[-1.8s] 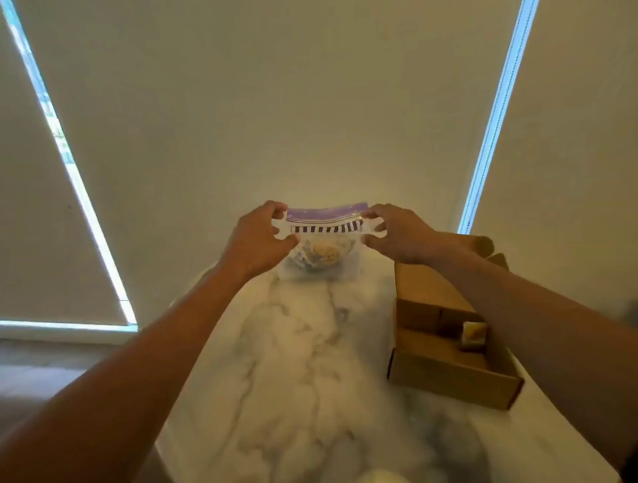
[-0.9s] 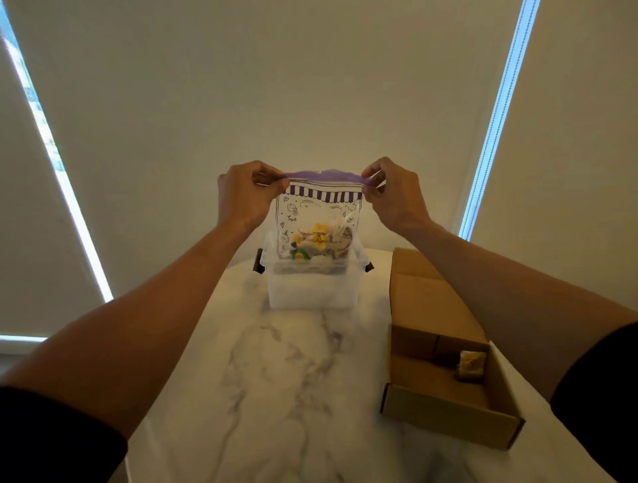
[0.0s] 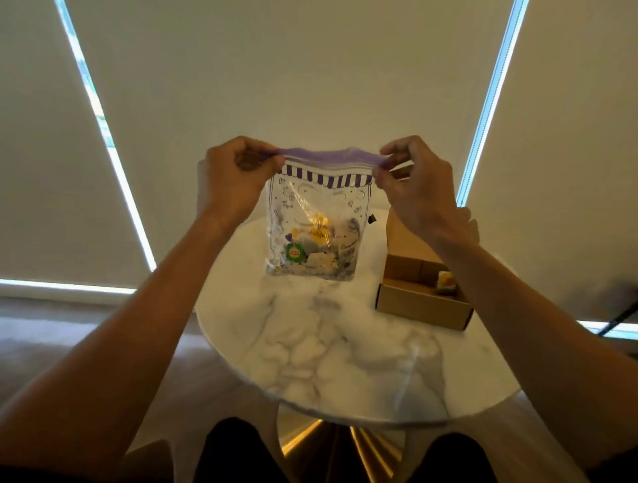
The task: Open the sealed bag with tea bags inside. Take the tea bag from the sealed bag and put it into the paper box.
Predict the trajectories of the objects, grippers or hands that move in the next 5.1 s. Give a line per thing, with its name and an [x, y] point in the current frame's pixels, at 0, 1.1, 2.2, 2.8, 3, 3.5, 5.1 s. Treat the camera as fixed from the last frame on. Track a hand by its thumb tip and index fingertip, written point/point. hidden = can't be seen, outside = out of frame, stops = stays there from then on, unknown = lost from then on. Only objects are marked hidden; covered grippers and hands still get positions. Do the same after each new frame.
clear zip bag with purple seal: [318, 214] [321, 275] [323, 281] [323, 291] [327, 288] [329, 285] [322, 274]
left hand: [281, 160]/[275, 152] [307, 277]/[294, 270] [294, 287]/[307, 294] [301, 297]/[309, 257] [306, 293]/[306, 266] [306, 294]/[314, 265] [340, 313]/[321, 255]
right hand: [376, 169]/[389, 153] [348, 270]/[349, 265] [365, 272]/[367, 266] [337, 305]/[344, 261] [343, 292]/[350, 262] [357, 295]/[362, 257] [321, 273]/[327, 275]

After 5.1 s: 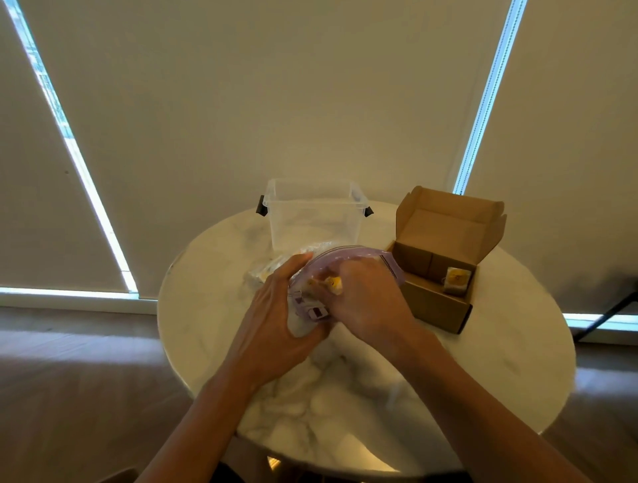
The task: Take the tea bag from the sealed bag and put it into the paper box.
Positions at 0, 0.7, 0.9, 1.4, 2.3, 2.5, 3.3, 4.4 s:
clear zip bag with purple seal: [317, 281] [326, 281] [328, 281] stops
brown cardboard box: [441, 265] [441, 265] [441, 265] [441, 265] [446, 267] [452, 274] [457, 287] [457, 287]
tea bag with yellow tag: [333, 285] [453, 235] [454, 242] [454, 273] hidden hidden [486, 320] [488, 308]
left hand: [341, 330]/[315, 257] [326, 317]/[295, 252] [326, 317]/[297, 253] [326, 316]/[293, 253] [325, 317]/[291, 255] [323, 313]/[291, 254] [329, 315]/[302, 256] [329, 314]/[308, 257]
right hand: [315, 279]/[322, 280] [456, 231]/[463, 219] [452, 239]/[459, 226] [450, 276]/[440, 257] [436, 304]/[427, 292] [444, 317]/[435, 304] [465, 311]/[472, 303] [482, 304]/[478, 298]

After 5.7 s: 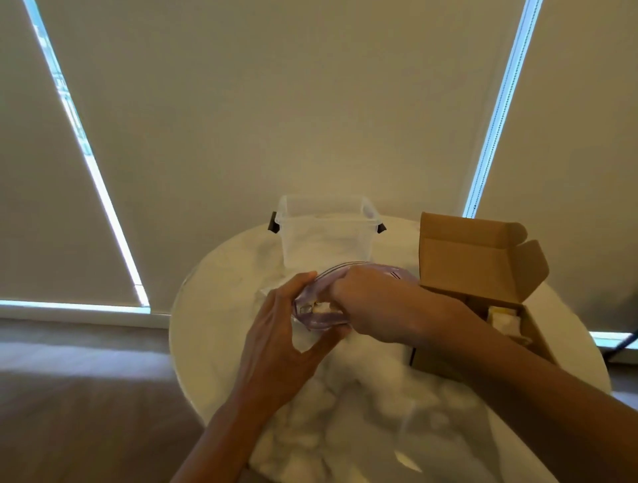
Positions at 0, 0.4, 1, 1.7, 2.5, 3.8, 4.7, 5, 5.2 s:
clear zip bag with purple seal: [321, 297] [312, 293] [323, 291] [340, 295] [340, 297] [342, 297] [329, 291] [324, 286] [329, 289]
tea bag with yellow tag: hidden hidden [343, 289] [475, 264] [477, 307] [477, 318] stops
left hand: [350, 332]/[311, 267] [346, 334]/[309, 265] [333, 324]/[305, 270] [332, 327]/[303, 275] [333, 325]/[302, 274] [339, 331]/[310, 274] [347, 342]/[314, 275] [345, 339]/[318, 277] [340, 333]/[316, 278]
right hand: [336, 312]/[314, 299] [332, 315]/[321, 305] [347, 298]/[348, 284] [476, 272]/[475, 258] [466, 289]/[468, 293] [481, 299]/[476, 291] [351, 293]/[341, 292] [339, 292]/[340, 286] [337, 291]/[341, 290]

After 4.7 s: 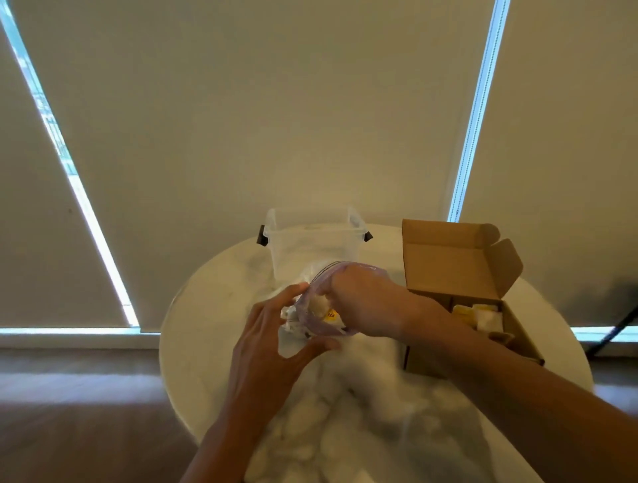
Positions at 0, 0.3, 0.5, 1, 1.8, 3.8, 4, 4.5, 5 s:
clear zip bag with purple seal: [317, 301] [312, 297] [318, 300] [322, 302] [336, 303] [312, 302] [313, 300] [333, 301] [341, 303]
tea bag with yellow tag: hidden hidden hidden [371, 296] [462, 324] hidden hidden [457, 319] [457, 319]
tea bag with yellow tag: hidden hidden hidden hidden hidden [337, 301] [334, 305] [415, 284] [466, 321]
left hand: [337, 351]/[302, 286] [335, 347]/[306, 288] [330, 342]/[304, 289] [325, 342]/[304, 289] stops
right hand: [340, 302]/[330, 301] [328, 302]/[330, 295] [326, 301]/[330, 299] [364, 282]/[367, 283] [455, 315]/[448, 305] [327, 312]/[325, 309] [335, 315]/[327, 303] [395, 294]/[416, 270] [463, 313]/[449, 305]

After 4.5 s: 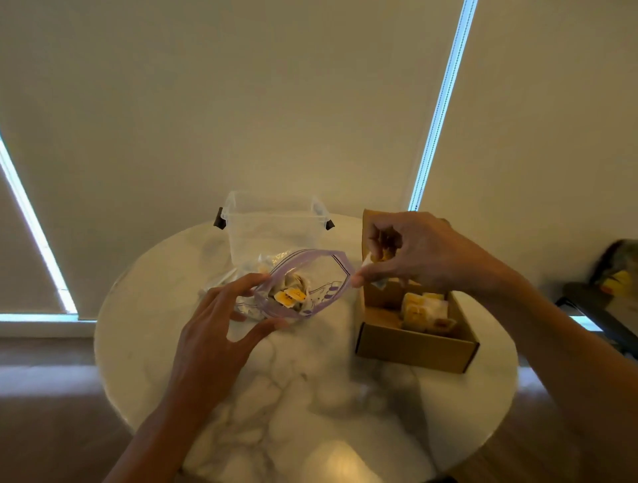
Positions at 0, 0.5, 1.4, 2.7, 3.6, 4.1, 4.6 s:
clear zip bag with purple seal: [292, 287] [300, 288] [297, 288] [295, 290] [270, 282] stops
tea bag with yellow tag: [373, 271] [418, 308] [419, 320] stops
tea bag with yellow tag: hidden hidden hidden hidden [286, 274] [281, 267] [296, 258]
left hand: [280, 326]/[263, 277] [282, 330]/[269, 280] [281, 327]/[264, 278] [299, 329]/[288, 257] [263, 312]/[255, 296] [275, 298]/[264, 262] [286, 319]/[272, 269]
right hand: [353, 280]/[375, 257] [416, 301]/[404, 294] [371, 282]/[365, 271] [294, 293]/[299, 293] [292, 269]/[292, 261] [291, 260]/[290, 252] [308, 249]/[307, 243]

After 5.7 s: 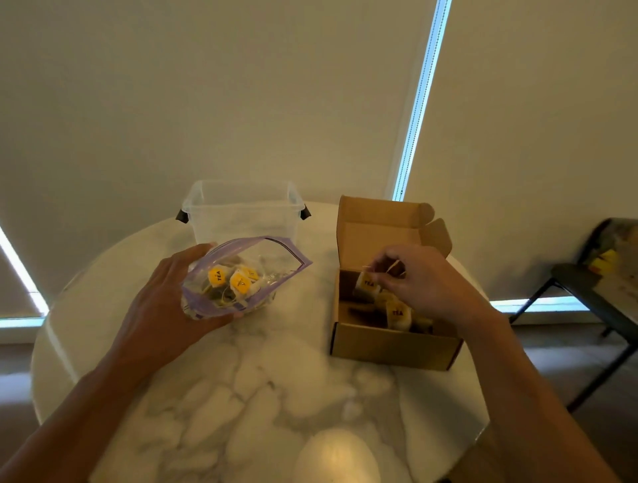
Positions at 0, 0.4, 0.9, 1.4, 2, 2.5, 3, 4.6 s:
tea bag with yellow tag: [242, 283] [242, 283] [242, 283] [245, 283] [291, 235] [364, 269] [359, 280] [357, 292]
left hand: [242, 330]/[216, 264] [245, 317]/[235, 269] [238, 313]/[213, 252] [236, 325]/[219, 254] [239, 309]/[217, 256] [235, 313]/[218, 259] [232, 309]/[223, 263] [224, 313]/[201, 249]
right hand: [372, 276]/[367, 270] [372, 277]/[367, 268] [248, 263]/[239, 253] [246, 280]/[237, 274] [305, 229]/[309, 220] [366, 252]/[369, 246] [358, 265]/[359, 258] [212, 268]/[229, 270]

